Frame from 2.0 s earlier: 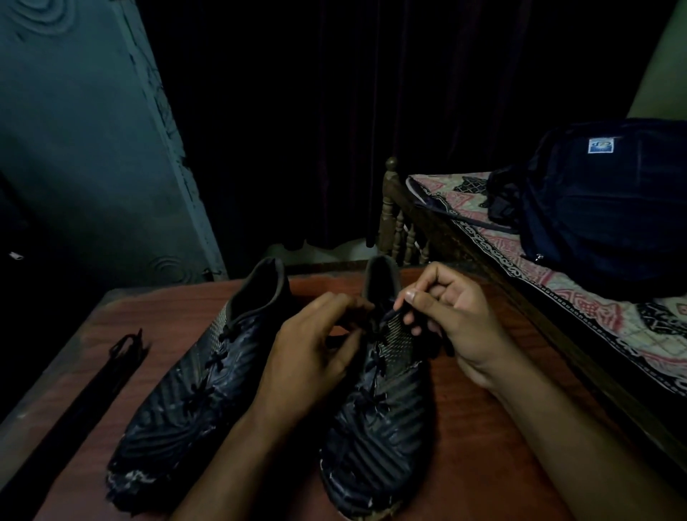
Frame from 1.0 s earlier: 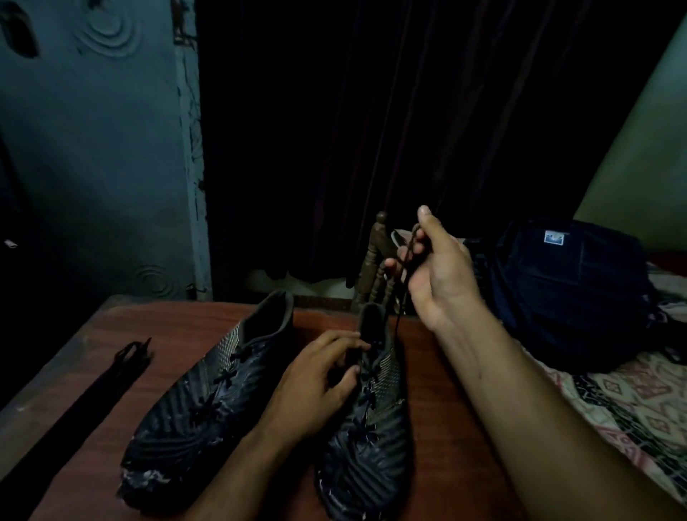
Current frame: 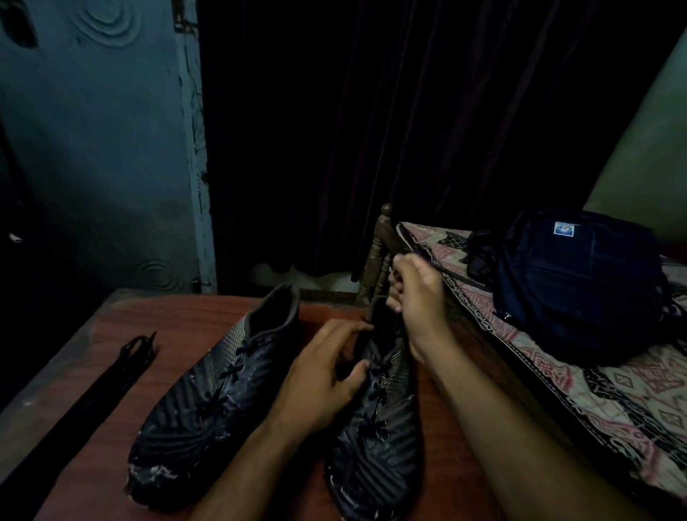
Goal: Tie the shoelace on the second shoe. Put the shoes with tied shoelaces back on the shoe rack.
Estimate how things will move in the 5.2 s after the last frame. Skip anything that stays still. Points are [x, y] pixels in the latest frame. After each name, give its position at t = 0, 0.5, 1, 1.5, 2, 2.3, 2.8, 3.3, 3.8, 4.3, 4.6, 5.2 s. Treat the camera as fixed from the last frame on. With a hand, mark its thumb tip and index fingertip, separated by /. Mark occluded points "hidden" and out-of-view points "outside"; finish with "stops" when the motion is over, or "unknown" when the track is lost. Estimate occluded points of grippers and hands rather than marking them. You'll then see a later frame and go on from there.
black patterned sports shoe: [215, 397] [215, 397] [215, 397] [215, 397] [229, 391] [298, 379] [424, 401] [436, 447] [405, 371] [398, 340] [419, 238] outside
black patterned sports shoe: [377, 414] [376, 415] [377, 414] [376, 418] [374, 417] [377, 413] [389, 495] [350, 466] [340, 364] [348, 332] [344, 227] outside
left hand: [367, 361]/[374, 328] [367, 361]/[371, 328] [369, 358]/[372, 329] [351, 341]/[357, 316] [308, 346]/[311, 321] [416, 347]/[377, 340] [426, 498]/[462, 447] [378, 501]/[319, 438] [331, 383]/[337, 347] [330, 343]/[336, 311] [322, 236]/[327, 208] outside
right hand: [394, 257]/[396, 273] [376, 327]/[375, 325] [402, 339]/[398, 334] [383, 353]/[373, 344] [385, 437]/[386, 384] [398, 442]/[389, 406] [506, 464]/[515, 424] [448, 483]/[460, 455] [399, 374]/[425, 353] [396, 356]/[420, 336] [421, 246]/[447, 238] outside

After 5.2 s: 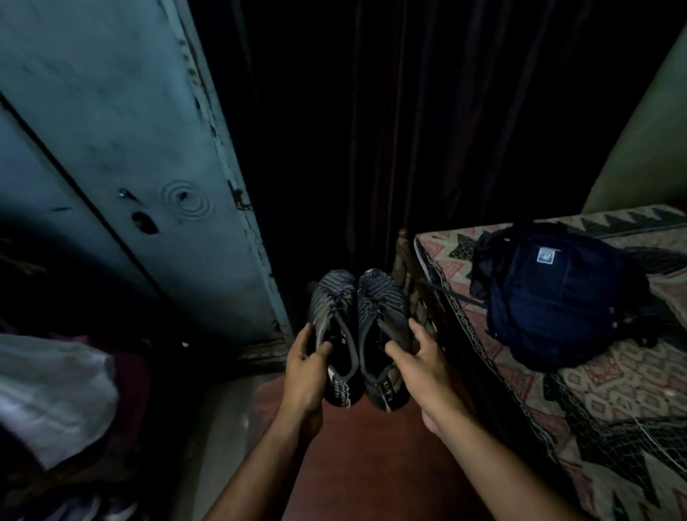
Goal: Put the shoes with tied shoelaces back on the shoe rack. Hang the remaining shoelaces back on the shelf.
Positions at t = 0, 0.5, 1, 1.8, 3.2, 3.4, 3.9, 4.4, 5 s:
black patterned sports shoe: [383, 333] [302, 339] [87, 507] outside outside stops
black patterned sports shoe: [336, 333] [258, 356] outside outside outside stops
bunch of black shoelaces: [275, 479] [275, 479] hidden hidden hidden hidden [266, 474] [276, 480] [157, 437]
left hand: [330, 346]/[319, 321] [258, 374]/[235, 351] outside outside outside outside [273, 507]/[254, 488] [250, 514]/[257, 505] [120, 446]/[117, 452]
right hand: [385, 342]/[407, 316] [306, 350]/[317, 319] [88, 516]/[108, 471] outside outside outside [297, 445]/[260, 441] [305, 458]/[296, 458] [209, 433]/[211, 437]

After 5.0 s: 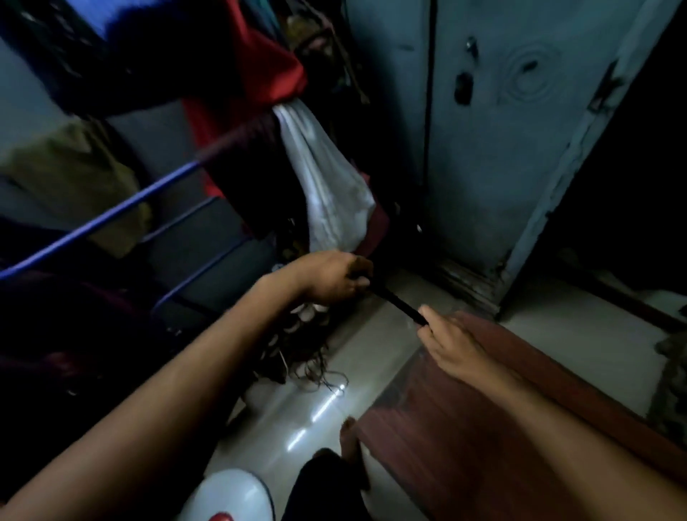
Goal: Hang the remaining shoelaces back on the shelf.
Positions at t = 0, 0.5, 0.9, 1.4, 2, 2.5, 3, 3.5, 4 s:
bunch of black shoelaces: [392, 299] [239, 189] [177, 174] [178, 176] [184, 183] [190, 188] [195, 187] [192, 188] [186, 193]
left hand: [367, 284]/[362, 285] [221, 170]/[216, 171] [165, 161]/[161, 166] [166, 168]/[179, 160] [167, 168]/[178, 159] [171, 170]/[182, 161] [169, 168]/[183, 162] [166, 168]/[183, 163] [157, 155]/[159, 138]
right hand: [422, 326]/[422, 331] [257, 209]/[277, 226] [182, 190]/[201, 202] [178, 192]/[195, 200] [164, 195]/[196, 166] [194, 196]/[196, 205] [197, 198]/[197, 210] [192, 198]/[204, 220] [180, 219]/[211, 217]

